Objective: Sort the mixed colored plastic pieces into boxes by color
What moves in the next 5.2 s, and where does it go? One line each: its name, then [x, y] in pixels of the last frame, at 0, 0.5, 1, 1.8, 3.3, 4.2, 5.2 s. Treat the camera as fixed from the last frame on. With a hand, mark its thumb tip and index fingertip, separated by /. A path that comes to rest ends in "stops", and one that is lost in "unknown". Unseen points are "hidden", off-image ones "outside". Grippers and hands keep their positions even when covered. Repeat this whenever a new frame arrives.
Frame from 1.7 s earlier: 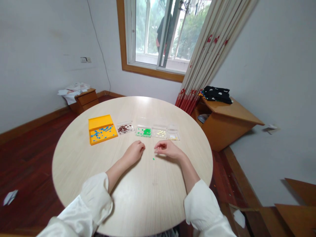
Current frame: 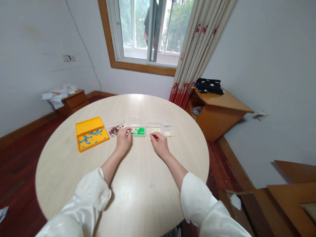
yellow plastic box with hinged lid: [93, 138] [93, 138] [93, 138] [93, 138] [93, 138] [93, 138] [96, 154]
left hand: [130, 132]/[132, 131] [129, 130]/[131, 130] [127, 130]/[129, 130] [129, 133]/[131, 128] [122, 153]/[113, 143] [103, 148]/[92, 139] [82, 160]/[81, 154]
right hand: [151, 136]/[149, 136] [146, 132]/[143, 131] [147, 133]/[143, 131] [145, 134]/[143, 127] [150, 150]/[157, 138] [150, 150]/[156, 139] [152, 153]/[156, 143]

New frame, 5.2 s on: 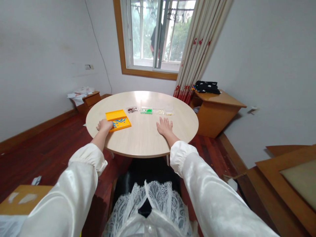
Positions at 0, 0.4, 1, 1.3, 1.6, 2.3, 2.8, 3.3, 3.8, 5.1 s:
yellow plastic box with hinged lid: [119, 123] [129, 129] [145, 132] [146, 134] [147, 133] [150, 134] [149, 133] [148, 132] [147, 132] [145, 132]
left hand: [112, 124]/[110, 122] [118, 126]/[119, 125] [133, 125]/[134, 126] [133, 126]/[135, 127] [133, 125]/[135, 126] [138, 125]/[137, 125] [145, 131]/[143, 125] [145, 132]/[144, 129] [143, 131]/[141, 129] [139, 130]/[140, 129]
right hand: [158, 123]/[161, 118] [152, 125]/[151, 124] [154, 124]/[151, 125] [153, 126]/[151, 124] [154, 126]/[153, 122] unknown

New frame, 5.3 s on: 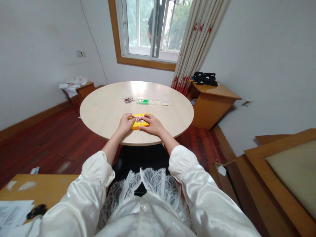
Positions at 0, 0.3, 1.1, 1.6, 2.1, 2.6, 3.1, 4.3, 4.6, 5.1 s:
clear box of brown pieces: [129, 99] [129, 99] [129, 99] [125, 107] [143, 114] stops
left hand: [134, 118]/[135, 118] [127, 111]/[129, 110] [129, 105]/[127, 101] [125, 111]/[121, 112] [141, 119]/[136, 116] [143, 122]/[137, 106] [143, 122]/[139, 109] [142, 119]/[138, 110] [141, 117]/[137, 110] [139, 115]/[136, 111]
right hand: [140, 128]/[140, 117] [140, 127]/[141, 117] [141, 125]/[143, 116] [142, 124]/[143, 115] [144, 120]/[155, 106] [145, 122]/[154, 106] [145, 121]/[154, 107] [147, 120]/[152, 110] stops

